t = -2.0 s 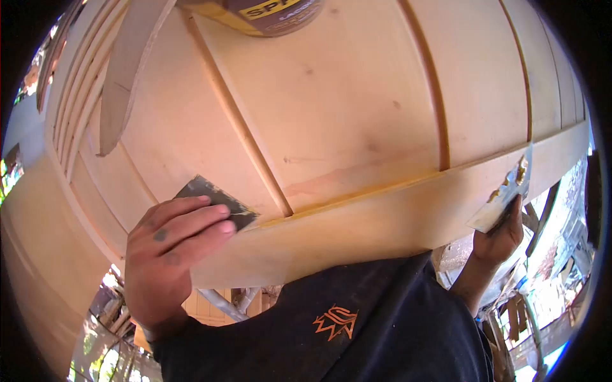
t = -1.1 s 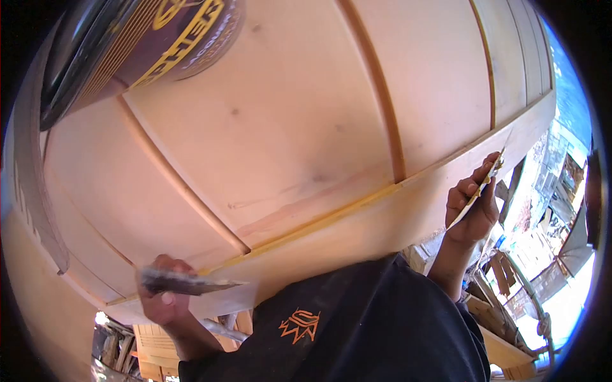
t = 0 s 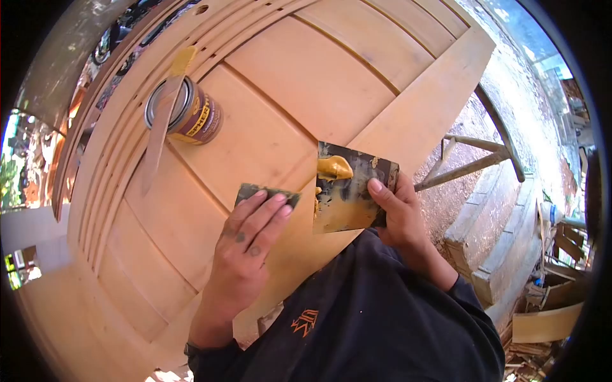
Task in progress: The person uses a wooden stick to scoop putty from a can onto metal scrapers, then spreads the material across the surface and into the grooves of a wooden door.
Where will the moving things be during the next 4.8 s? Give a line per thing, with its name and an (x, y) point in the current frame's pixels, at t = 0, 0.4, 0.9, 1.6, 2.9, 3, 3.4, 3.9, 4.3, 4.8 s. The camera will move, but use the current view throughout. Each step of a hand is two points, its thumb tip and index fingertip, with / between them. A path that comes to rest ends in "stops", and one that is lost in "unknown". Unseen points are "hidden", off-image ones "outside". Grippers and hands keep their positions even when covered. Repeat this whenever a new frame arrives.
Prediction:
small dark metal scraper: (266, 203) (269, 213) (299, 175) (315, 159) (323, 111) (324, 103) (320, 91) (332, 84) (340, 80) (338, 102)
large putty-smeared metal scraper: (353, 188) (342, 185) (375, 84) (370, 77) (352, 88) (353, 89) (356, 89) (360, 91) (364, 88) (362, 99)
left hand: (263, 239)/(286, 208) (278, 239)/(303, 210) (287, 201)/(304, 157) (337, 163)/(332, 148) (346, 118)/(341, 104) (349, 111)/(345, 96) (347, 101)/(340, 86) (352, 102)/(354, 82) (358, 99)/(360, 77) (366, 114)/(356, 96)
right hand: (374, 180)/(359, 171) (357, 176)/(345, 170) (392, 76)/(383, 70) (381, 78)/(378, 60) (359, 78)/(352, 83) (359, 80)/(350, 85) (361, 81)/(351, 87) (367, 84)/(354, 88) (371, 82)/(357, 86) (367, 89)/(357, 93)

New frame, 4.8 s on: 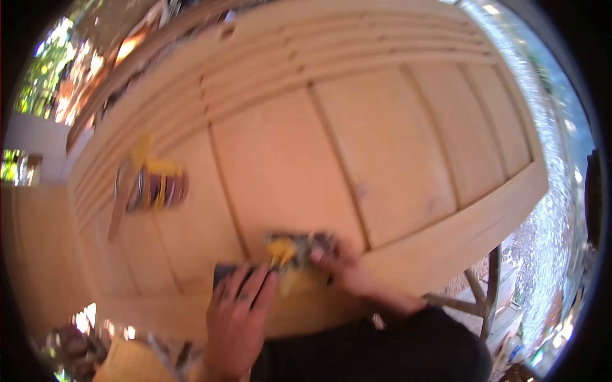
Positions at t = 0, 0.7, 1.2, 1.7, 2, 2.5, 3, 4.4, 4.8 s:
small dark metal scraper: (243, 280) (236, 285) (236, 287) (238, 277) (231, 276) (254, 277) (248, 267) (265, 274) (266, 274)
large putty-smeared metal scraper: (300, 259) (293, 271) (312, 238) (318, 225) (321, 224) (322, 223) (330, 221) stops
left hand: (262, 304)/(270, 277) (261, 317)/(267, 296) (227, 297)/(245, 273) (238, 292)/(250, 274) (234, 292)/(243, 274) (261, 298)/(273, 277) (243, 284)/(257, 268) (270, 294)/(285, 271) (265, 290)/(284, 273)
right hand: (311, 252)/(306, 244) (302, 261)/(295, 260) (326, 230)/(320, 225) (334, 221)/(334, 214) (335, 218)/(338, 212) (338, 217)/(339, 211) (345, 212)/(347, 212) (340, 219)/(337, 213) (341, 217)/(337, 211)

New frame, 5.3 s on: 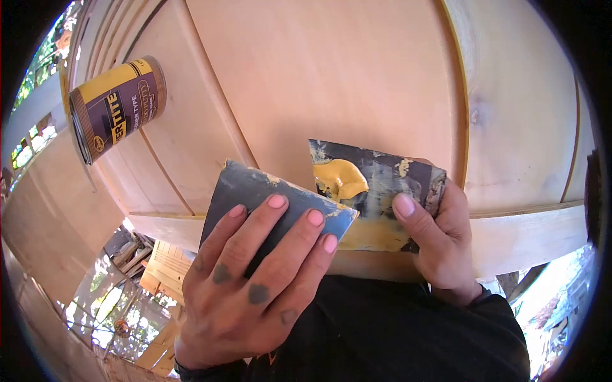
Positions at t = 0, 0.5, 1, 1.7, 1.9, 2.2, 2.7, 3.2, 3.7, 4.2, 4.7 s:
small dark metal scraper: (273, 215) (280, 237) (299, 228) (273, 193) (293, 202) (294, 193) (246, 193) (215, 190) (287, 227) (217, 229) (281, 222)
large putty-smeared metal scraper: (376, 196) (386, 187) (429, 160) (436, 150) (439, 156) (458, 163) (453, 163) (436, 160) (382, 212) (447, 180) (407, 187)
left hand: (302, 265)/(319, 246) (268, 267)/(296, 244) (307, 262)/(335, 225) (283, 244)/(309, 214) (324, 259)/(336, 237) (318, 258)/(322, 234) (266, 248)/(272, 228) (229, 243)/(243, 218) (307, 252)/(310, 264) (230, 258)/(237, 239) (277, 269)/(325, 234)
right hand: (402, 194)/(383, 170) (408, 193)/(395, 165) (464, 182)/(452, 160) (477, 177)/(466, 147) (484, 181)/(473, 157) (501, 195)/(497, 164) (498, 191)/(497, 166) (478, 184)/(477, 155) (425, 213)/(399, 178) (492, 201)/(486, 155) (437, 189)/(419, 161)

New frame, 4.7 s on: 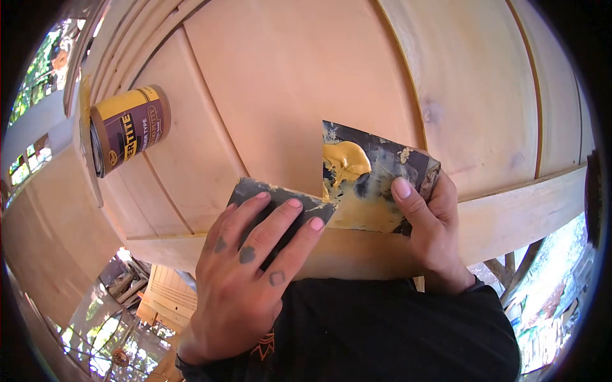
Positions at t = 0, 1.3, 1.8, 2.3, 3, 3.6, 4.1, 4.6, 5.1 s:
small dark metal scraper: (277, 215) (314, 223) (321, 216) (305, 200) (211, 197) (260, 272) (205, 303) (219, 344) (242, 333)
large putty-smeared metal scraper: (376, 179) (405, 149) (411, 147) (422, 147) (415, 149) (335, 219) (292, 363) (288, 364) (348, 367)
left hand: (275, 257)/(313, 220) (314, 258)/(343, 221) (301, 251)/(340, 229) (330, 253)/(336, 221) (227, 241)/(239, 219) (270, 295)/(259, 288) (226, 311)/(213, 321) (232, 353)/(249, 362) (237, 333)/(253, 336)
right hand: (399, 176)/(384, 158) (441, 167)/(432, 142) (445, 163)/(436, 143) (460, 169)/(453, 143) (452, 167)/(453, 144) (368, 221)/(352, 194) outside/(312, 363) (297, 376)/(301, 361) outside/(371, 371)

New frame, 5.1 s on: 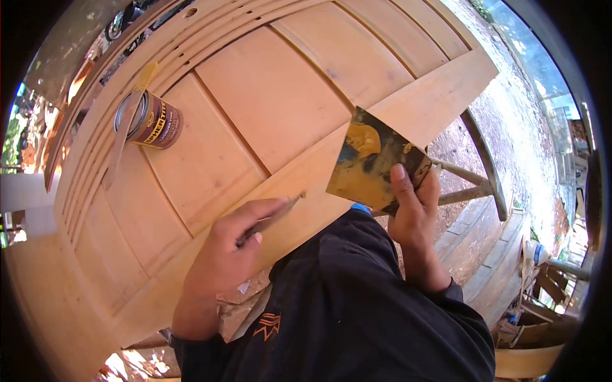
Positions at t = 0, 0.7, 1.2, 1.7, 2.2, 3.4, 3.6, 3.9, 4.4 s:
small dark metal scraper: (270, 220) (286, 167) (306, 133) (306, 127) (285, 89) (322, 93) (329, 105) (319, 116) (321, 125)
large putty-smeared metal scraper: (377, 162) (348, 65) (350, 76) (343, 71) (340, 72) (350, 86) (348, 73) (350, 68) (348, 73)
left hand: (263, 240)/(282, 203) (290, 180)/(264, 160) (324, 137)/(323, 123) (323, 127)/(324, 121) (300, 94)/(299, 85) (329, 115)/(341, 88) (331, 122)/(341, 99) (326, 130)/(332, 109) (335, 137)/(336, 116)
right hand: (397, 166)/(393, 151) (362, 53)/(355, 52) (357, 58)/(358, 64) (352, 58)/(348, 60) (349, 63)/(340, 69) (357, 80)/(345, 82) (353, 66)/(343, 67) (357, 61)/(351, 63) (358, 65)/(350, 69)

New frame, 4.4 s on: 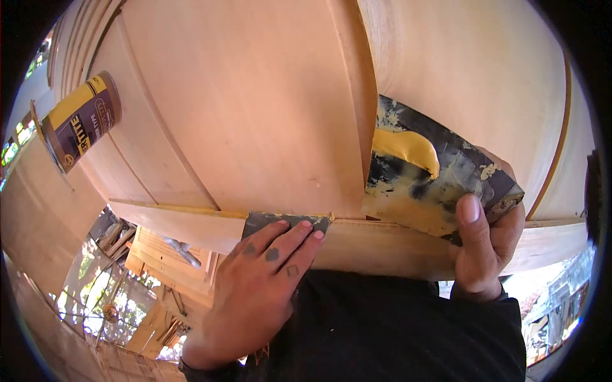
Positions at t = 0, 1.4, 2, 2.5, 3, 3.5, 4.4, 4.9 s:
small dark metal scraper: (285, 234) (247, 203) (300, 241) (315, 250) (301, 275) (300, 201) (254, 202) (324, 328)
large putty-smeared metal scraper: (435, 172) (458, 174) (442, 177) (459, 183) (458, 169) (470, 169) (461, 273) (449, 259)
left hand: (281, 281)/(320, 237) (278, 265)/(277, 243) (301, 274)/(328, 239) (308, 282)/(351, 244) (282, 274)/(329, 250) (323, 270)/(337, 246) (258, 226)/(301, 220) (254, 345)/(395, 317)
right hand: (468, 199)/(458, 151) (488, 193)/(473, 153) (472, 189)/(461, 150) (487, 194)/(474, 158) (488, 180)/(473, 139) (498, 183)/(484, 156) (527, 256)/(509, 205) (486, 256)/(466, 228)

